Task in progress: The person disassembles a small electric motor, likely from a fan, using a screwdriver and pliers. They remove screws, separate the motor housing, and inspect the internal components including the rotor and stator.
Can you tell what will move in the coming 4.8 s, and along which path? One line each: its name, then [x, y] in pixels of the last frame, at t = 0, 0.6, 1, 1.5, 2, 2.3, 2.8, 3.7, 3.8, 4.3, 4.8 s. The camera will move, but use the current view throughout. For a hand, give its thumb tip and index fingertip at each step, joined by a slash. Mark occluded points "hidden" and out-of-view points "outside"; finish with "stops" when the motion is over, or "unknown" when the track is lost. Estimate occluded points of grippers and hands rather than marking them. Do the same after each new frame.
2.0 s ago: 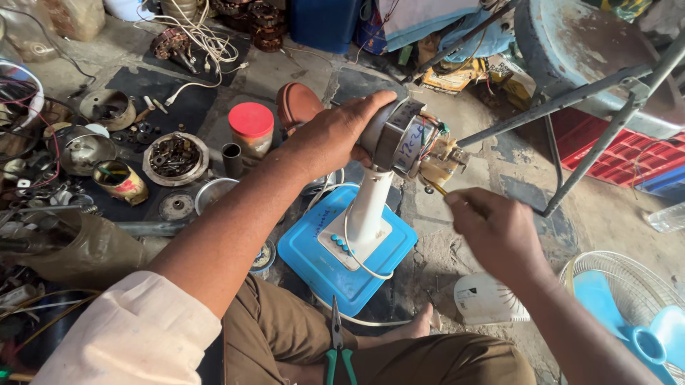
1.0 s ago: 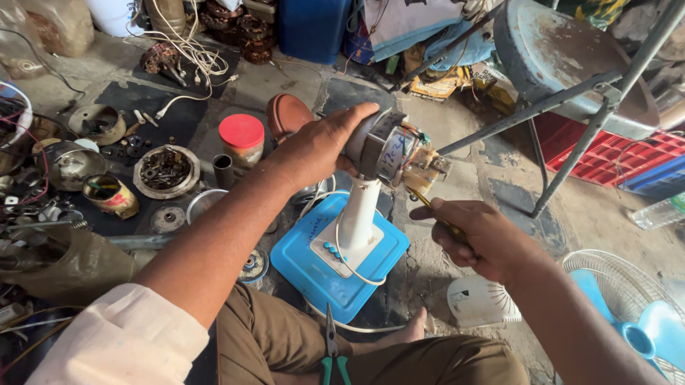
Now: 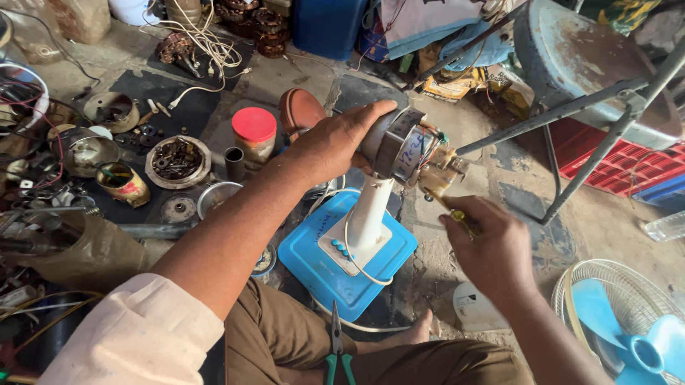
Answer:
yellow-handled screwdriver: [454, 214] [441, 206] [441, 210] [443, 214] [438, 207] [431, 241] [399, 231] [381, 229] [382, 226] [392, 228] [388, 225]
left hand: [368, 168]/[392, 102] [364, 167]/[389, 103] [363, 170]/[387, 103] [363, 170]/[387, 104] [363, 170]/[388, 105] [362, 169]/[387, 103] [364, 170]/[384, 104] [360, 167]/[380, 106] stops
right hand: [447, 218]/[451, 207] [446, 214]/[446, 201] [446, 213]/[447, 206] [446, 216]/[448, 206] [445, 215]/[446, 206] [414, 212]/[408, 215] [416, 189]/[409, 196] [408, 193]/[400, 186] [408, 193]/[402, 185] [415, 187]/[410, 184] [411, 189]/[404, 184]

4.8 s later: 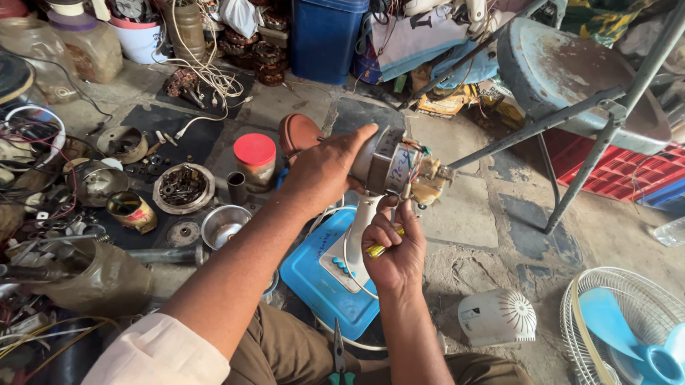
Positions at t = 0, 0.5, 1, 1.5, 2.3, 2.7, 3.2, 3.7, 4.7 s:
yellow-handled screwdriver: [387, 242] [425, 254] [419, 222] [440, 231] [427, 225] [410, 242] [400, 244] [435, 230] [445, 224]
right hand: [409, 205]/[401, 201] [417, 262]/[417, 243] [422, 237]/[420, 220] [432, 232]/[438, 218] [428, 236]/[432, 228] [426, 201]/[410, 200] [425, 205]/[417, 202] [408, 203]/[419, 195] [414, 201]/[417, 196]

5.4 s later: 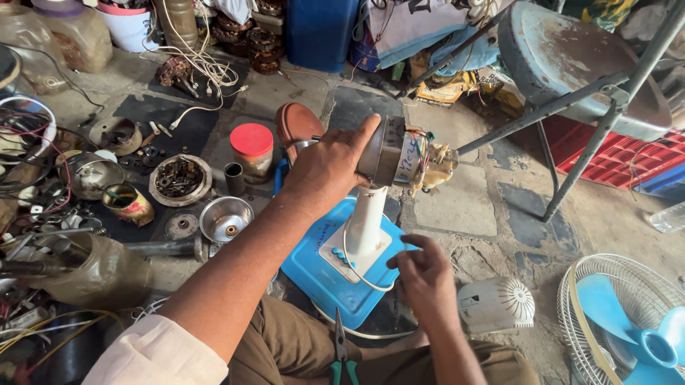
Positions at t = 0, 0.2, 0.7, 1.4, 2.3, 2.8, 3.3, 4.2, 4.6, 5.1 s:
fan motor with gearbox: [401, 154] [396, 156] [396, 159] [399, 161] [401, 162] [404, 176] [414, 171] [404, 170] [398, 169] [385, 172]
yellow-handled screwdriver: [439, 219] [435, 221] [429, 226] [427, 217] [420, 219] [410, 227] [436, 230] [439, 232] [428, 234] [418, 235]
left hand: [364, 182]/[372, 112] [361, 183]/[375, 113] [357, 181]/[376, 116] [361, 181]/[378, 115] [361, 185]/[380, 118] [355, 175]/[384, 127] [361, 181]/[390, 124] [355, 191]/[378, 121] [348, 191]/[374, 122] [338, 192]/[362, 124]
right hand: [402, 257]/[400, 239] [410, 246]/[406, 229] [420, 233]/[425, 219] [426, 221]/[430, 213] [423, 222]/[425, 223] [417, 233]/[410, 257] [448, 226]/[443, 239] [455, 231]/[458, 221] [450, 231]/[449, 227] [436, 231]/[440, 229]

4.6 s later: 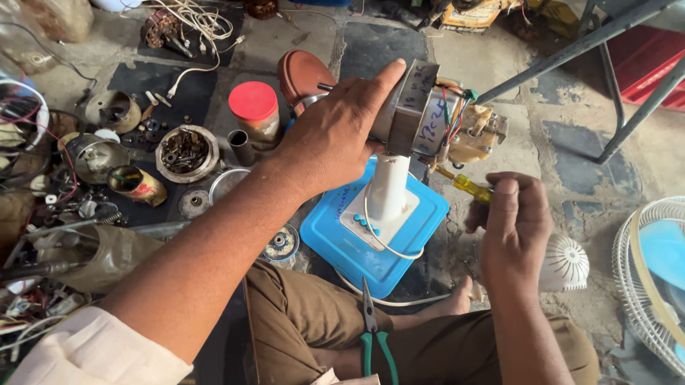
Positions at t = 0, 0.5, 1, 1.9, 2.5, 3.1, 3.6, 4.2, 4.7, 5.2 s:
fan motor with gearbox: [431, 115] [416, 120] [414, 118] [415, 114] [418, 113] [417, 113] [417, 112] [433, 145] [421, 149] [422, 151]
yellow-handled screwdriver: [471, 188] [459, 191] [456, 190] [453, 189] [467, 190] [458, 186] [455, 185] [472, 210] [441, 211] [441, 220]
left hand: [374, 148]/[398, 60] [363, 150]/[383, 63] [360, 144]/[382, 58] [366, 143]/[383, 57] [368, 145]/[383, 54] [359, 140]/[381, 55] [345, 128]/[379, 50] [381, 170]/[385, 165] [370, 167]/[376, 165] [370, 168]/[380, 166]
right hand: [498, 183]/[496, 178] [481, 185]/[485, 182] [483, 186]/[484, 184] [479, 185]/[479, 184] [482, 186]/[486, 176] [481, 185]/[483, 178] [482, 189]/[469, 177] [478, 213]/[479, 198] [457, 209]/[444, 204] [450, 209]/[447, 200]

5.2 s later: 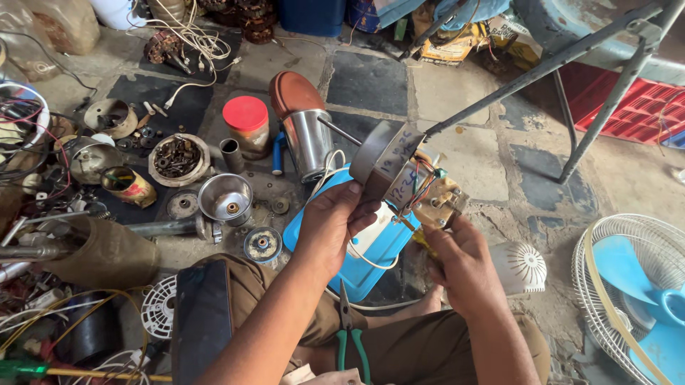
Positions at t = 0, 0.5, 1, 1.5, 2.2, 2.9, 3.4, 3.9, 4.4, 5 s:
fan motor with gearbox: [402, 173] [407, 172] [407, 172] [407, 172] [408, 175] [426, 178] [401, 168] [401, 168] [401, 168] [399, 180]
yellow-handled screwdriver: [420, 236] [416, 232] [413, 228] [426, 258] [381, 255] [396, 252] [482, 240] [502, 253] [461, 256] [453, 244]
long thin motor screw: hidden hidden hidden [401, 222] [391, 215] [425, 207] [453, 200] [441, 219] [419, 266] hidden
left hand: [356, 187]/[365, 185] [359, 184]/[370, 187] [356, 180]/[368, 187] [352, 196]/[355, 192] [343, 199]/[347, 199] [426, 136]/[419, 129] [413, 179]/[409, 167] [424, 220]/[428, 207] [400, 273]/[400, 263] [420, 104]/[399, 113]
right hand: [427, 226]/[425, 219] [426, 229]/[421, 222] [421, 232]/[422, 221] [396, 245]/[399, 232] [396, 211]/[398, 213] [417, 215]/[414, 222] [486, 212]/[483, 209] [458, 225]/[468, 225] [440, 241]/[421, 259] [460, 253]/[460, 244]

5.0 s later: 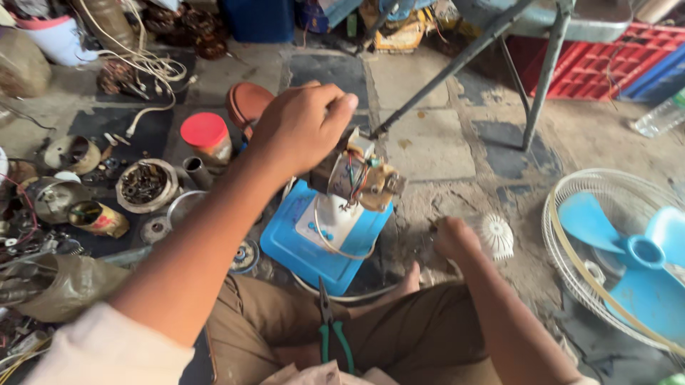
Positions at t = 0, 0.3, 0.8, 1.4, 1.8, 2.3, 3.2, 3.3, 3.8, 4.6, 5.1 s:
fan motor with gearbox: [353, 173] [333, 183] [302, 203] [278, 227] [279, 232] [300, 212] [242, 282] [242, 282] [252, 279] [337, 211] [341, 210]
yellow-handled screwdriver: [424, 226] [425, 223] [384, 213] [346, 244] [343, 231] [394, 266] [308, 295] [309, 295] [319, 286] [388, 229] [393, 218]
left hand: [356, 99]/[342, 110] [363, 131]/[332, 147] [321, 141]/[321, 160] [310, 169]/[312, 182] [308, 170]/[312, 185] [321, 167]/[326, 175] [247, 223]/[266, 219] [247, 222]/[266, 218] [262, 220]/[273, 220] [346, 163]/[340, 165] [349, 154]/[331, 161]
right hand: [435, 235]/[435, 225] [415, 230]/[422, 213] [391, 195]/[371, 177] [357, 254]/[342, 240] [330, 249]/[326, 221] [397, 277]/[379, 262] [323, 307]/[307, 288] [323, 307]/[307, 287] [338, 278]/[320, 260] [390, 213]/[377, 218] [394, 207]/[377, 206]

